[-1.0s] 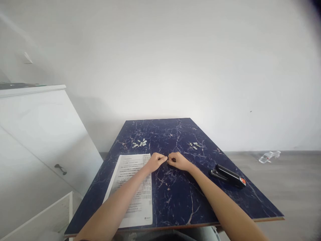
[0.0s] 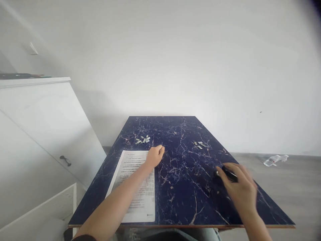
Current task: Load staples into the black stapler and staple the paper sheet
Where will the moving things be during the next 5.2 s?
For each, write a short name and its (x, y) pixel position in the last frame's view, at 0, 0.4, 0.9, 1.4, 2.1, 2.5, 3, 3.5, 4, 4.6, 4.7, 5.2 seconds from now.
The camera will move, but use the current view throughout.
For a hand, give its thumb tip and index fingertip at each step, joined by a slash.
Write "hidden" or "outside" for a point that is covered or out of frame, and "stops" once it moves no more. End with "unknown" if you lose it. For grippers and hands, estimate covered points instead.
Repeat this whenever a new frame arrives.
black stapler with orange button: (231, 175) (237, 179) (201, 161) (176, 150) stops
left hand: (163, 147)/(162, 153) (138, 141)/(137, 138) (140, 143)/(140, 142) (151, 143)/(151, 142) (162, 147)/(163, 146) (163, 148)/(162, 146) (165, 150)/(165, 148) (168, 153)/(169, 152) (170, 155)/(171, 155) (168, 153)/(169, 155) (168, 153)/(169, 154) (167, 151)/(166, 149)
right hand: (218, 167)/(221, 164) (235, 181)/(239, 174) (202, 161)/(202, 156) (177, 152)/(177, 148) (185, 148)/(182, 147) (185, 148)/(182, 146) (184, 148)/(183, 146) (185, 149)/(183, 146) (185, 148)/(183, 146) (183, 146)/(183, 147) stops

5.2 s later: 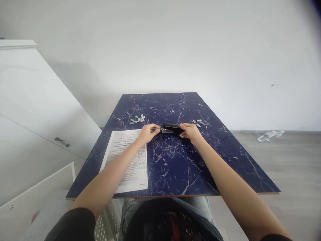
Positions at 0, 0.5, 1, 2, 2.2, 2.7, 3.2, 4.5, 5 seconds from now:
small strip of staples: hidden hidden hidden hidden (153, 123) (158, 127) (158, 129) stops
left hand: (161, 131)/(161, 129) (164, 135)/(164, 134) (155, 134)/(155, 135) (158, 132)/(158, 134) (154, 124)/(155, 125) (159, 128)/(158, 127) (160, 131)/(159, 129) (158, 132)/(157, 131) (155, 132)/(154, 129)
right hand: (178, 124)/(179, 126) (179, 124)/(179, 127) (179, 124)/(179, 127) (174, 130)/(176, 127) stops

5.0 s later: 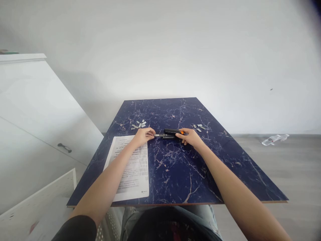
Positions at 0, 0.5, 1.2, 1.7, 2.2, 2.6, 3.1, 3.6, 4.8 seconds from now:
black stapler with orange button: (174, 134) (173, 134) (172, 134) (173, 134) (173, 134) (173, 134) (186, 131) (241, 160) (237, 161)
left hand: (156, 137)/(155, 134) (159, 137)/(158, 134) (163, 140)/(161, 134) (163, 140)/(161, 134) (161, 135)/(161, 135) (163, 149)/(163, 154) (164, 153)/(163, 157) (164, 153)/(163, 157) (162, 144)/(162, 149)
right hand: (176, 134)/(177, 131) (179, 128)/(179, 133) (181, 129)/(178, 131) (180, 131)/(178, 131) (174, 133)/(177, 129) (173, 139)/(172, 130) (186, 137)/(188, 130) (239, 165)/(243, 159) (168, 138)/(170, 144)

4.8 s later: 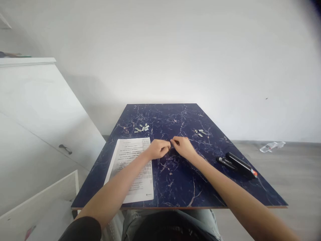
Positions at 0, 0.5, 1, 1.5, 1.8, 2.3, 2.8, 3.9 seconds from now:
black stapler with orange button: (238, 166) (238, 166) (238, 166) (238, 166) (238, 166) (238, 166) (238, 166) (211, 158)
printed paper sheet: (131, 167) (131, 167) (131, 167) (147, 160) (166, 154) (170, 155) stops
left hand: (167, 147)/(167, 152) (164, 140)/(166, 145) (162, 136)/(164, 140) (162, 132)/(165, 136) (162, 139)/(165, 139) (171, 148)/(174, 144) (166, 143)/(169, 140) (182, 161)/(189, 156)
right hand: (173, 141)/(174, 147) (160, 153)/(161, 156) (157, 156)/(151, 151) (163, 155)/(160, 154) (179, 146)/(178, 148) (181, 145)/(179, 147) (202, 140)/(203, 140) (214, 162)/(213, 160)

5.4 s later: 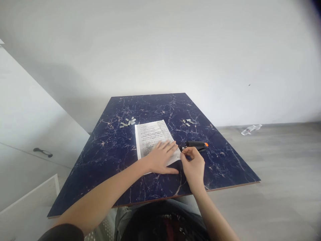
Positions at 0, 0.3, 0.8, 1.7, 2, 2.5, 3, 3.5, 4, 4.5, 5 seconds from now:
black stapler with orange button: (195, 147) (194, 147) (192, 148) (188, 148) (187, 151) (188, 149) (188, 148) (188, 147) (186, 149) (190, 150) (190, 148)
left hand: (176, 168)/(179, 145) (166, 156)/(178, 154) (169, 156)/(178, 152) (169, 159)/(178, 155) (169, 159)/(178, 156) (168, 159)/(178, 156) (169, 159)/(178, 157) (169, 160)/(176, 158) (169, 160)/(178, 156) (170, 159)/(178, 153) (170, 154)/(171, 144)
right hand: (183, 154)/(184, 153) (193, 148)/(194, 145) (189, 149)/(185, 143) (188, 133)/(184, 137) (174, 135)/(176, 141) (175, 136)/(176, 141) (175, 138)/(176, 141) (175, 141)/(175, 142) (175, 136)/(176, 142) (187, 153)/(185, 144) (190, 150)/(186, 144)

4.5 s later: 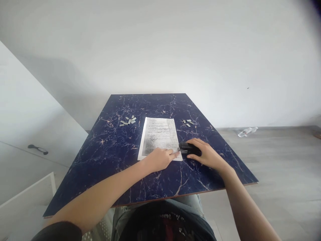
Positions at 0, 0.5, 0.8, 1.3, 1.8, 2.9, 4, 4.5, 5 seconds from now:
black stapler with orange button: (191, 149) (191, 148) (197, 144) (196, 147) stops
printed paper sheet: (160, 138) (160, 138) (158, 140) (159, 143) (159, 144) (156, 149) (146, 155) hidden hidden
left hand: (171, 158)/(179, 152) (171, 153)/(172, 143) (170, 152)/(168, 142) (172, 156)/(171, 144) (173, 157)/(172, 144) (173, 157)/(172, 143) (164, 166)/(168, 148) unknown
right hand: (189, 152)/(186, 144) (191, 150)/(188, 144) (199, 146)/(198, 140) (197, 148)/(196, 142) (194, 150)/(195, 143) stops

